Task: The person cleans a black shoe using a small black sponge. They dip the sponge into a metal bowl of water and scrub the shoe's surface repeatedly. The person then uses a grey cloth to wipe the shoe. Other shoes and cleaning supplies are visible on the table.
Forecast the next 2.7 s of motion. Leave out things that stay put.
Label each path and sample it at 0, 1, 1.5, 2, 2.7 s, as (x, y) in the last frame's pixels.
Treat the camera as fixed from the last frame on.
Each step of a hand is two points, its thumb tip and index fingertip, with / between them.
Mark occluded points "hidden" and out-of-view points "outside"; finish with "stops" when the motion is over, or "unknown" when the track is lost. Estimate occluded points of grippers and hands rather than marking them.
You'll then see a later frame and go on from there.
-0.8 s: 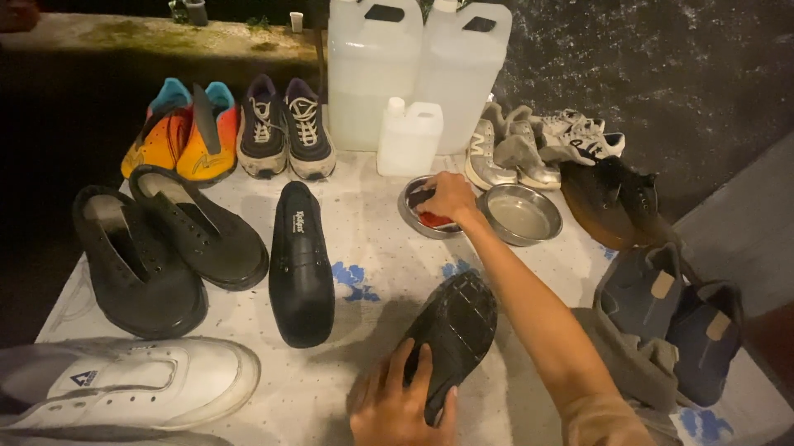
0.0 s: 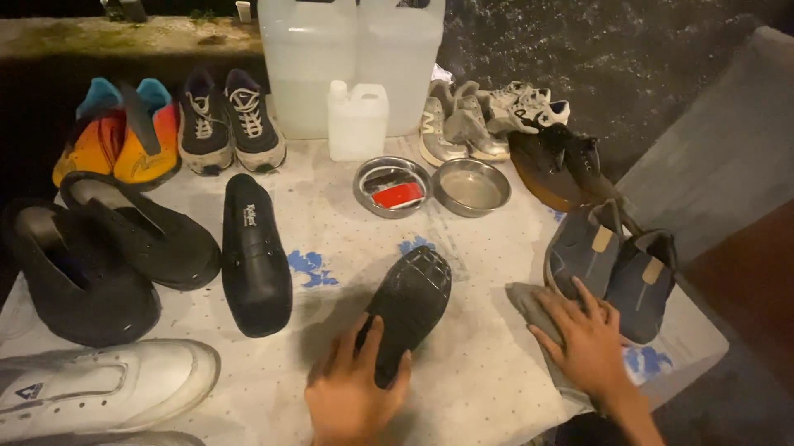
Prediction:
black leather shoe: (404, 310) (405, 333) (406, 327) stops
grey cloth: (555, 332) (456, 350) (473, 345) stops
left hand: (401, 352)/(379, 321) (395, 361)/(395, 323) stops
right hand: (532, 332)/(538, 292) (425, 307)/(409, 287) (457, 284)/(448, 263) (464, 284)/(459, 282) (466, 286)/(457, 270)

